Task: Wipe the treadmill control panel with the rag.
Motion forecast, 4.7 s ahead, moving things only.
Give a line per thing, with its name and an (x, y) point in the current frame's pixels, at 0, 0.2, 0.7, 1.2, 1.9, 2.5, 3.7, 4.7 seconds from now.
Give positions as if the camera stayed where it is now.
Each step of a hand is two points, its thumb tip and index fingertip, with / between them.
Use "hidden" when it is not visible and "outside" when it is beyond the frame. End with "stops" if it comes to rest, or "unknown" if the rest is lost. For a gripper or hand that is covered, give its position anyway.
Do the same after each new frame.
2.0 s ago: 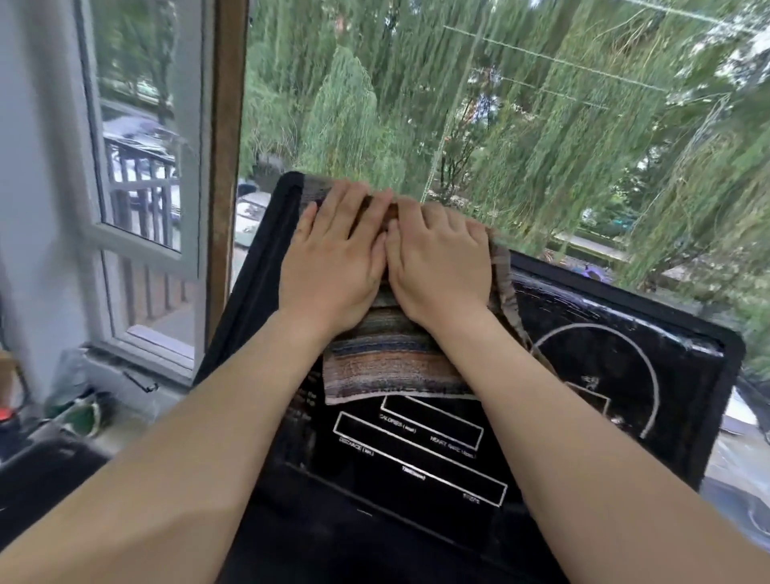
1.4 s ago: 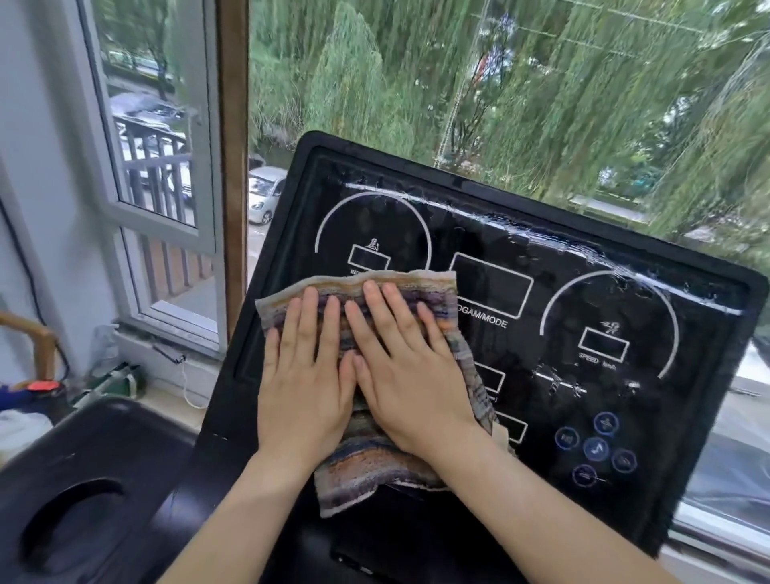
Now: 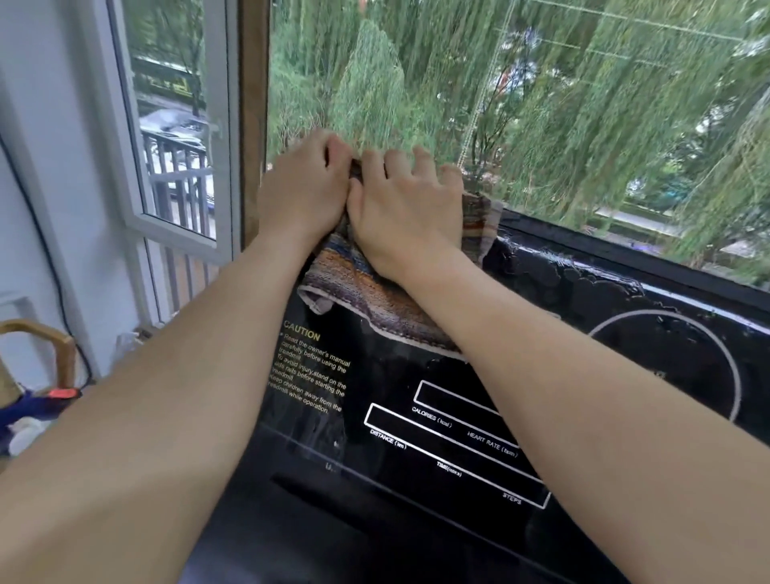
striped rag: (391, 271) (387, 255) (380, 228) (528, 283) (681, 335) (734, 399) (726, 386) (460, 269)
left hand: (338, 134)/(337, 166) (319, 134)/(326, 170) (296, 138)/(301, 162) (507, 159)/(466, 187) (682, 238)/(661, 261) outside/(733, 291) outside/(768, 312) (479, 158)/(435, 191)
right hand: (359, 180)/(379, 155) (338, 158)/(376, 180) (314, 145)/(338, 182) (519, 193)/(538, 247) (712, 266)/(691, 310) outside outside (466, 202)/(491, 194)

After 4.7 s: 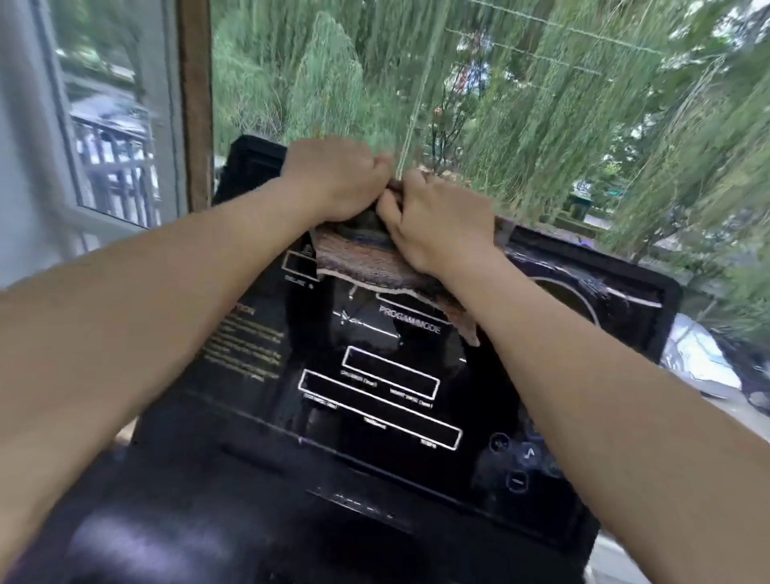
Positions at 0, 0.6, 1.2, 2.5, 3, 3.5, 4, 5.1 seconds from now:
striped rag: (385, 247) (265, 251) (196, 418) outside outside outside outside outside
left hand: (395, 146)/(361, 176) (204, 203)/(212, 206) (122, 408)/(137, 419) outside outside outside outside outside
right hand: (384, 185)/(410, 180) (197, 172)/(235, 164) (138, 394)/(158, 398) outside outside outside outside outside

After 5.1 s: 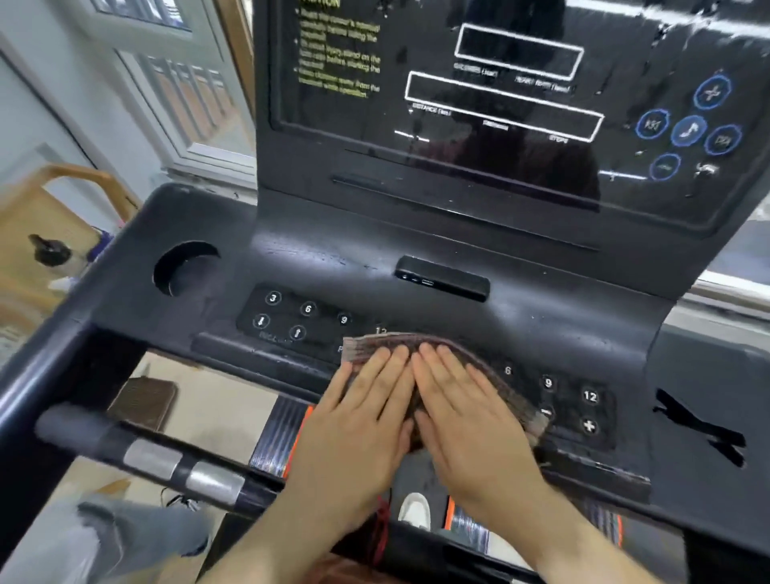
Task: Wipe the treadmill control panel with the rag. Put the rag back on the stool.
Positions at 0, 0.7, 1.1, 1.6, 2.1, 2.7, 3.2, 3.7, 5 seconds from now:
striped rag: (427, 379) (273, 255) (242, 321) (391, 389) (662, 466) (665, 318) (641, 400) (491, 536) hidden
left hand: (408, 416)/(405, 364) (257, 273)/(259, 236) (209, 345)/(220, 296) (345, 407)/(354, 388) (630, 465)/(645, 446) (607, 426)/(587, 383) (590, 434)/(605, 408) outside/(467, 500) unknown
right hand: (425, 408)/(424, 361) (262, 270)/(252, 220) (219, 333)/(212, 290) (389, 420)/(360, 378) (646, 479)/(654, 427) (679, 282)/(651, 290) (625, 419)/(607, 399) (477, 514)/(444, 510) unknown

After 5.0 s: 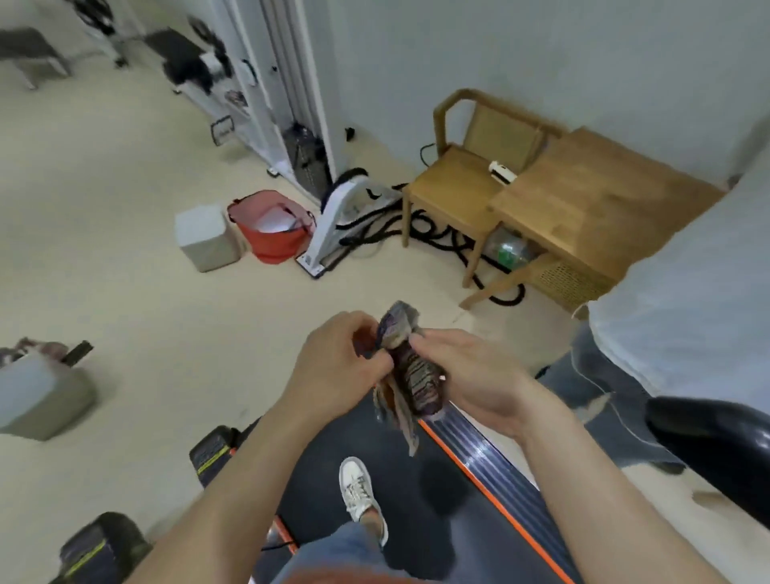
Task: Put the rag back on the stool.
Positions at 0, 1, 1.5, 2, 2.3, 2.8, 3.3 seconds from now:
striped rag: (407, 371) (44, 238) (17, 273) outside outside outside (0, 380)
left hand: (390, 354)/(382, 343) outside outside outside outside outside outside
right hand: (410, 338)/(392, 357) (69, 178)/(69, 170) (47, 243)/(33, 252) outside outside outside (24, 368)/(17, 363)

